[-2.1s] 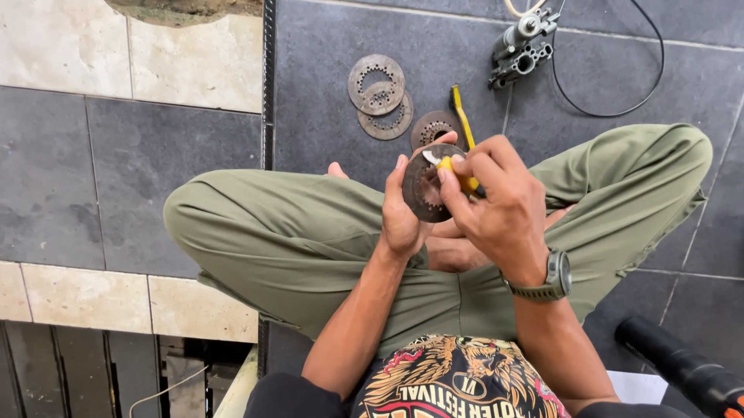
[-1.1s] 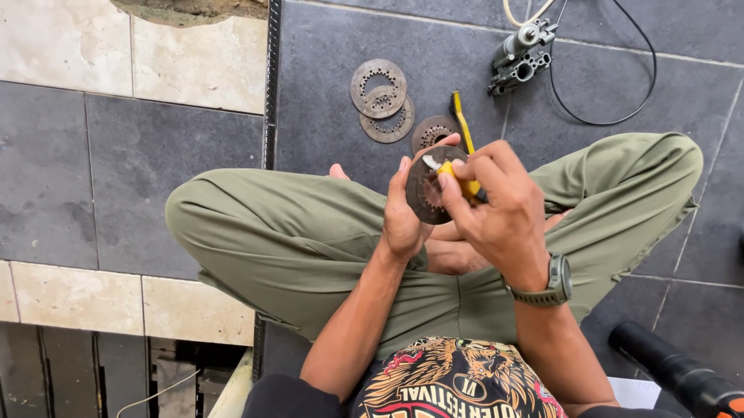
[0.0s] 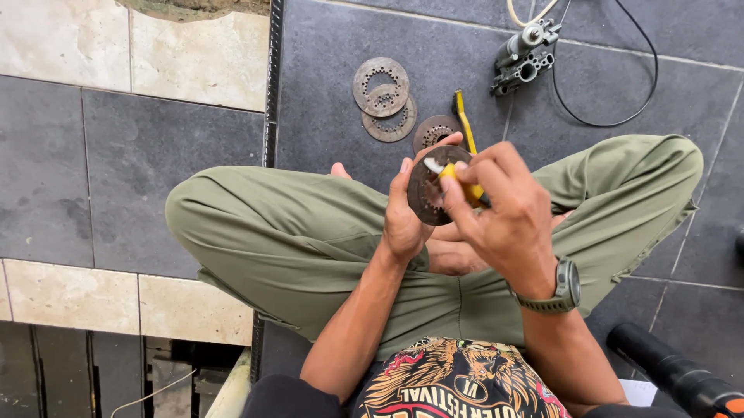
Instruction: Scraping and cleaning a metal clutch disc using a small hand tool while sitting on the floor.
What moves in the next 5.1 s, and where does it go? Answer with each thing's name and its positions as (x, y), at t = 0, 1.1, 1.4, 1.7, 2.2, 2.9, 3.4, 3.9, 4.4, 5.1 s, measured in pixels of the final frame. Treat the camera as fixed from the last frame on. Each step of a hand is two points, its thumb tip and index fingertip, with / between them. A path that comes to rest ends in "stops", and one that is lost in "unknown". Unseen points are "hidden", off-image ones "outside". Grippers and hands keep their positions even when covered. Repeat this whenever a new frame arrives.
dark metal clutch disc: (441, 185) (436, 172) stops
yellow utility knife: (465, 183) (457, 176) (453, 180) (454, 178) (455, 174) (459, 172) (458, 172) (458, 173) (454, 177) (461, 168)
left hand: (403, 159)/(451, 131) (397, 164)/(437, 117) stops
right hand: (447, 177)/(458, 179) (437, 170)/(450, 170) (438, 178)/(447, 170) (438, 176)/(449, 170) (438, 173)/(448, 167) (442, 168)/(455, 168) (444, 169)/(455, 165) (443, 169)/(454, 163) (438, 176)/(448, 170) (446, 164)/(455, 161)

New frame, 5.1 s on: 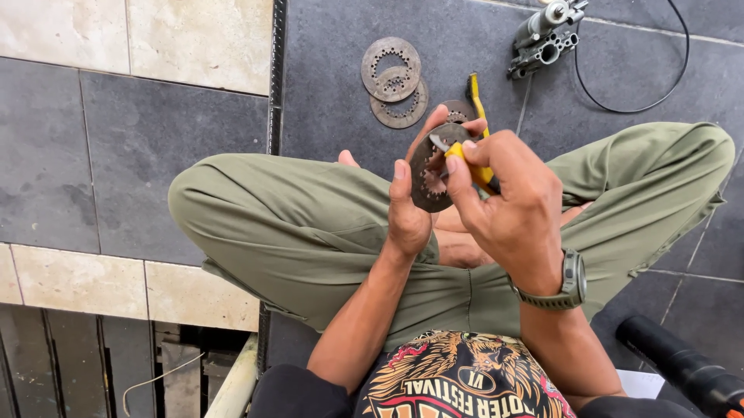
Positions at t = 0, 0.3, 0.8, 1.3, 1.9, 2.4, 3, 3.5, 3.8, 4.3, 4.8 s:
yellow utility knife: (474, 167) (469, 174) (466, 174) (468, 173) (463, 180) (507, 153) (491, 149) (488, 149) stops
right hand: (458, 163)/(469, 160) (452, 169)/(464, 165) (449, 170)/(462, 167) (450, 166)/(462, 168) (445, 176)/(456, 170) (490, 156)/(512, 134) (465, 144)/(480, 136) (459, 142)/(478, 144) (461, 139)/(476, 145) (458, 140)/(474, 147) (456, 139)/(470, 144)

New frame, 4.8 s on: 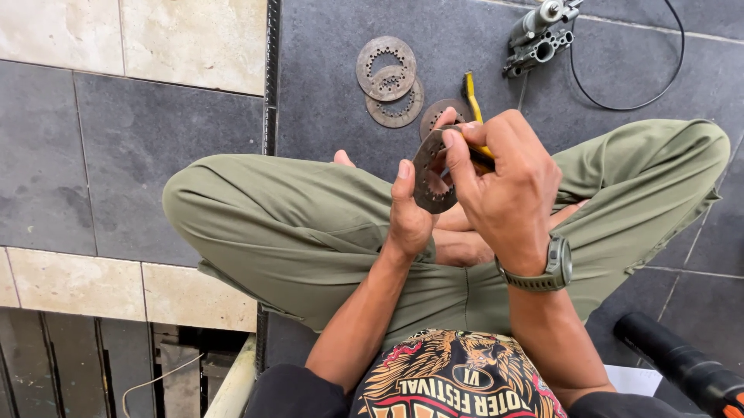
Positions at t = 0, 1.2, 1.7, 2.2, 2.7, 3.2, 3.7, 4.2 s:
yellow utility knife: (481, 150) (486, 149) (486, 149) (489, 148) (476, 152) (470, 156) (465, 157) (514, 151)
left hand: (408, 162)/(448, 116) (408, 165)/(449, 119) (408, 163)/(448, 118) (408, 160)/(452, 119) (407, 159)/(453, 121) (404, 158)/(451, 125) (404, 159)/(452, 125) (392, 155)/(452, 118)
right hand: (454, 137)/(468, 143) (459, 135)/(478, 146) (460, 134)/(478, 146) (461, 131)/(479, 140) (454, 140)/(469, 147) (445, 143)/(461, 148) (442, 146)/(454, 149) (489, 137)/(500, 147)

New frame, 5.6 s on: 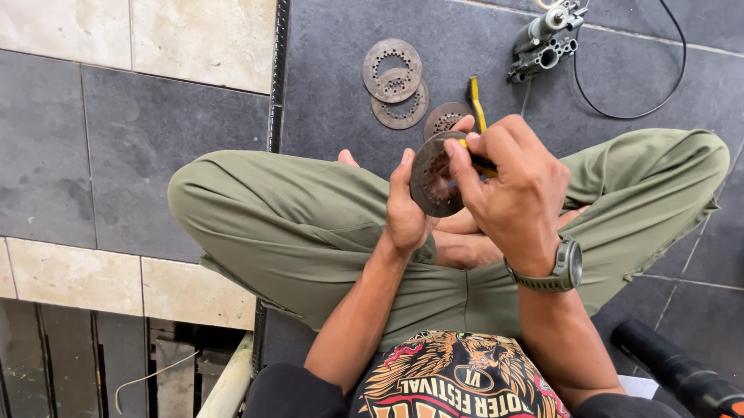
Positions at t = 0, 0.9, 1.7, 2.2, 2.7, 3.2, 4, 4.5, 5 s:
dark metal clutch disc: (443, 174) (439, 174) (438, 175) (441, 175) (439, 177) (437, 176) (437, 175) (420, 153) (431, 153)
yellow utility knife: (480, 159) (473, 163) (470, 163) (472, 162) (459, 170) (457, 171) (513, 135) (488, 161) (480, 178)
left hand: (411, 150)/(465, 121) (398, 148)/(459, 140) (407, 150)/(450, 155) (411, 150)/(451, 152) (411, 149)/(451, 155) (430, 157)/(469, 130) (383, 142)/(463, 121) (395, 132)/(408, 101) (419, 132)/(421, 102)
right hand: (456, 145)/(474, 153) (449, 153)/(463, 152) (446, 152)/(461, 150) (449, 149)/(463, 150) (436, 159)/(454, 159) (433, 162)/(451, 160) (514, 133)/(524, 125) (490, 142)/(490, 128) (455, 158)/(455, 153)

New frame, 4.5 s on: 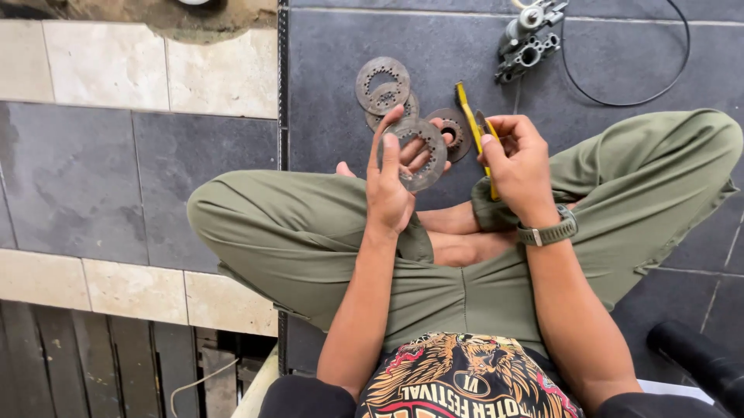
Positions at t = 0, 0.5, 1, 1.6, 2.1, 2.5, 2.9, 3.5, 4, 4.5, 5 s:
dark metal clutch disc: (413, 154) (423, 154) (409, 111) (392, 83) (396, 93) (393, 87) (388, 90) (397, 99) (395, 106) (394, 110) (394, 112)
yellow utility knife: (488, 157) (476, 175) (471, 107) (442, 73) (447, 68) (446, 54) (424, 64) (419, 76) stops
left hand: (386, 137)/(398, 107) (407, 135)/(409, 107) (347, 51)/(383, 70) (349, 36)/(388, 55) (350, 38)/(400, 56) (340, 36)/(406, 37) (363, 55)/(405, 42) (381, 69)/(417, 56) (378, 74)/(413, 67) (378, 77)/(412, 73) (383, 81)/(411, 76)
right hand: (487, 138)/(487, 124) (447, 157)/(449, 152) (434, 96)/(439, 100) (409, 63)/(409, 64) (411, 63)/(412, 51) (427, 58)/(425, 17) (412, 68)/(423, 46) (399, 72)/(415, 68) stops

